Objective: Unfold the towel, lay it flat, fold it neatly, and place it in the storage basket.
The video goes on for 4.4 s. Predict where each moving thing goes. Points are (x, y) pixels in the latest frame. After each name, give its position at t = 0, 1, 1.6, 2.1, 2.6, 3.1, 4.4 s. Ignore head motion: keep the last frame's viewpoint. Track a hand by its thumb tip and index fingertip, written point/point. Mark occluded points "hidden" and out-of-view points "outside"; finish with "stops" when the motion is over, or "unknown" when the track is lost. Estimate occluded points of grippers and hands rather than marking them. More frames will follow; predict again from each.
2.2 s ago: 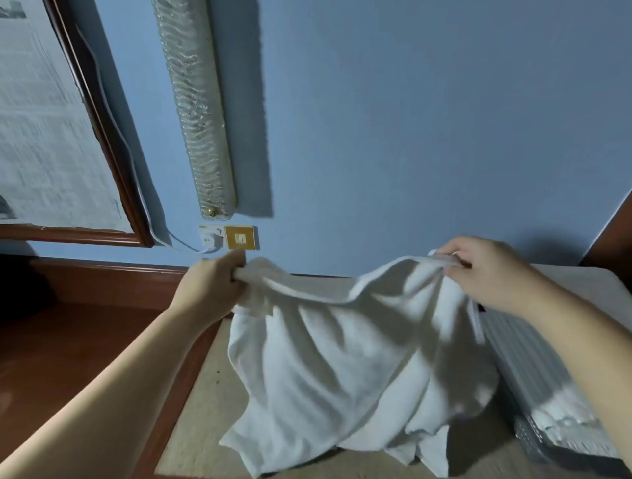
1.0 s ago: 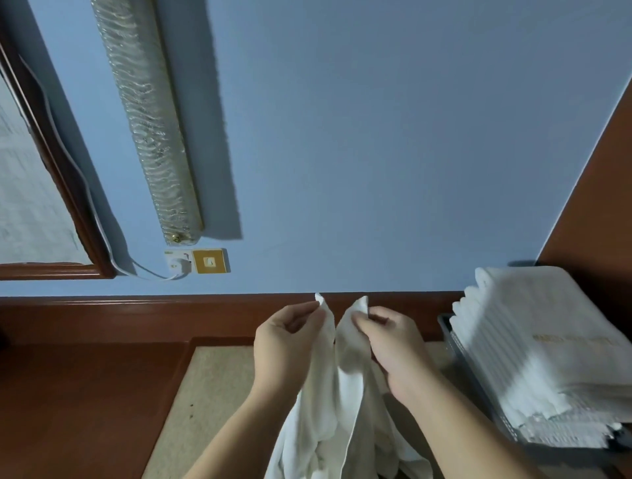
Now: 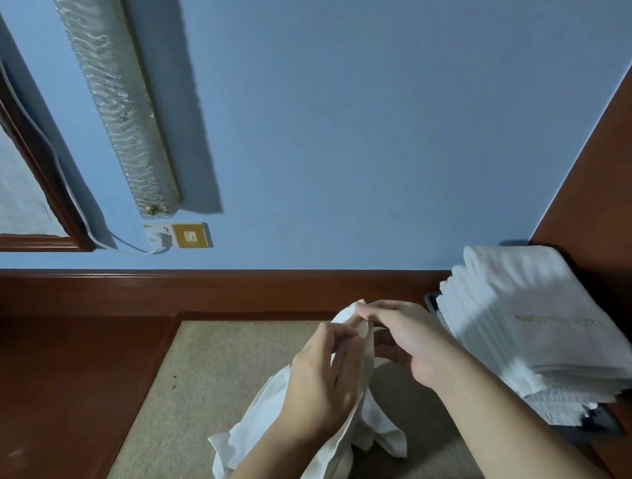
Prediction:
white towel: (341, 425) (330, 371) (343, 388) (351, 344) (388, 307) (450, 295) (374, 339)
left hand: (353, 338)/(353, 340) (351, 288)/(347, 296) (379, 332)/(365, 326) (384, 261)/(379, 280) (436, 196)/(411, 222) (403, 278)/(375, 306) (186, 280)/(202, 282)
right hand: (355, 306)/(351, 318) (373, 263)/(361, 264) (399, 301)/(359, 289) (433, 173)/(401, 191) (473, 100)/(443, 126) (605, 12)/(558, 39) (577, 168)/(588, 174)

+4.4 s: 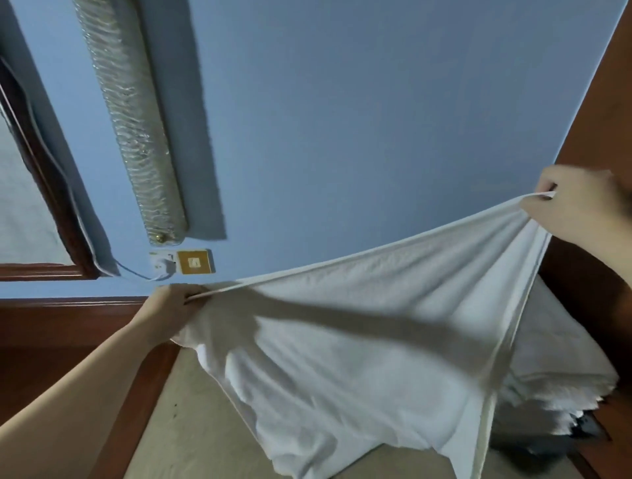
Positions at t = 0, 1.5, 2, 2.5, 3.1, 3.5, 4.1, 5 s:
white towel: (380, 351) (317, 435) (310, 478) outside outside (309, 471) (297, 429) (295, 405)
left hand: (201, 303)/(219, 304) (172, 395)/(170, 398) unknown
right hand: (538, 200)/(547, 205) (450, 383)/(435, 371) unknown

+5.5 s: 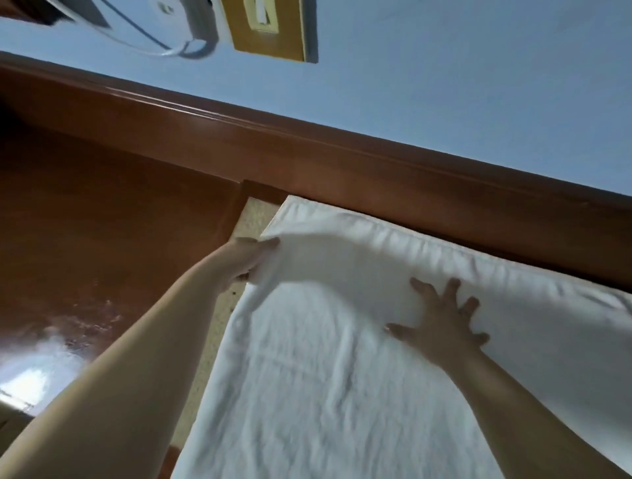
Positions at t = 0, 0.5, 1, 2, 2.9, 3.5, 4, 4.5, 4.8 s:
white towel: (380, 370) (373, 376) (383, 397) (415, 396) (403, 398) (407, 399) (432, 404) (422, 408) (428, 422)
left hand: (281, 245)/(272, 255) (242, 326)/(235, 336) (200, 470)/(212, 437) (337, 428)/(325, 395) (530, 405)/(493, 343) (538, 418)/(500, 345) outside/(569, 432) outside/(550, 434) (363, 425)/(343, 389)
right hand: (384, 325)/(414, 279) (382, 330)/(409, 283) (385, 336)/(409, 283) (447, 352)/(449, 329) outside outside outside outside outside

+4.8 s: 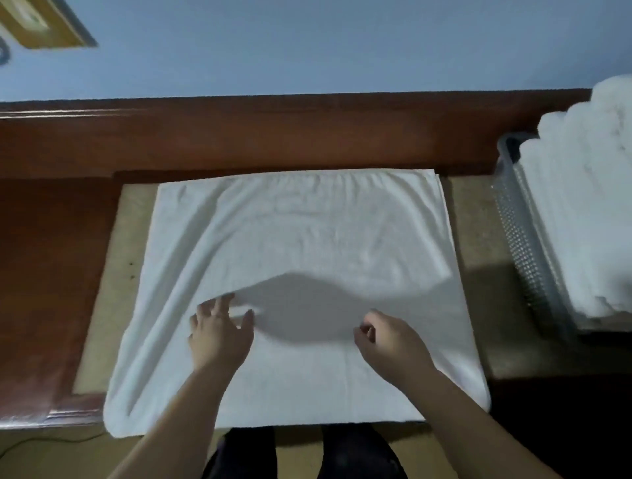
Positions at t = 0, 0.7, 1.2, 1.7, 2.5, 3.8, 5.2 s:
white towel: (301, 296) (252, 297) (232, 295) (234, 297) (234, 324) (344, 305) (339, 295)
left hand: (250, 313)/(233, 297) (136, 351)/(130, 352) (108, 365)/(101, 374) (99, 407)/(89, 422) (91, 385)/(91, 395) (311, 247)/(341, 249) (229, 417)/(253, 363)
right hand: (360, 329)/(368, 339) (157, 216)/(140, 233) (142, 195)/(135, 209) (155, 186)/(142, 182) (146, 224)/(165, 222) (311, 369)/(323, 374) (236, 456)/(242, 443)

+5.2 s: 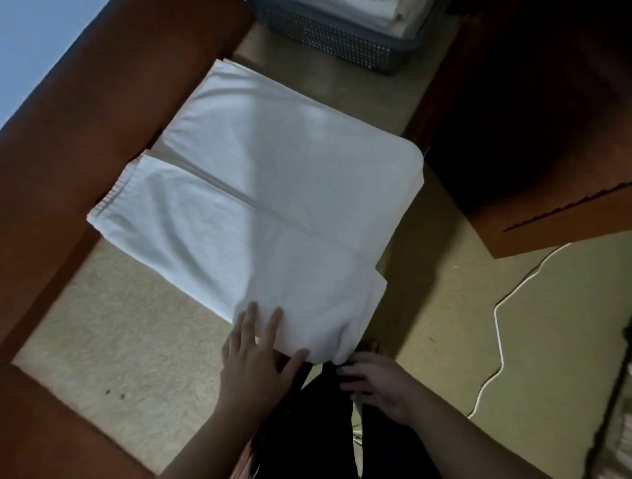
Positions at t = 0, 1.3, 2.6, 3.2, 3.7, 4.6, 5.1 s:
white towel: (272, 207) (285, 223) (275, 210) (274, 208) (270, 201) (297, 210) (269, 219)
left hand: (305, 354)/(277, 311) (298, 351)/(276, 307) (184, 154)/(190, 151) (149, 141)/(160, 138) (144, 138)/(146, 138) (292, 122)/(303, 92) (183, 119)/(201, 115)
right hand: (342, 367)/(338, 359) (388, 369)/(388, 359) (343, 266)/(357, 269) (371, 264)/(381, 273) (379, 248)/(382, 253) (390, 164)/(418, 147) (386, 222)/(399, 217)

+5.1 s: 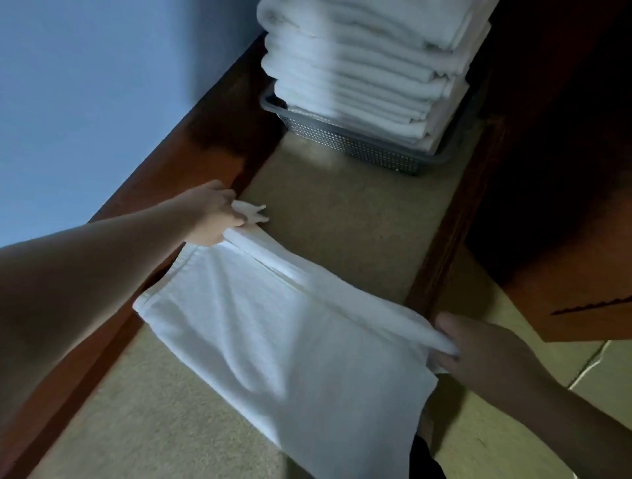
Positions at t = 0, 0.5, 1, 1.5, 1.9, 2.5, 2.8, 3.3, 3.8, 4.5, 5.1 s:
white towel: (301, 341) (287, 367) (289, 375) (288, 372) (281, 368) (278, 358) (289, 366) (296, 376) (314, 393) (339, 450) (256, 406)
left hand: (220, 232)/(237, 225) (135, 313)/(148, 289) (172, 313)/(166, 301) (166, 303)/(151, 310) (162, 301)/(146, 312) (278, 390)/(273, 402) (287, 436)/(292, 451) outside outside outside outside
right hand: (431, 350)/(447, 351) outside outside outside outside (413, 402)/(419, 375) (406, 396)/(418, 382) (417, 393)/(420, 392) (428, 417)/(424, 408) (488, 437)/(452, 408) (382, 377)/(379, 390)

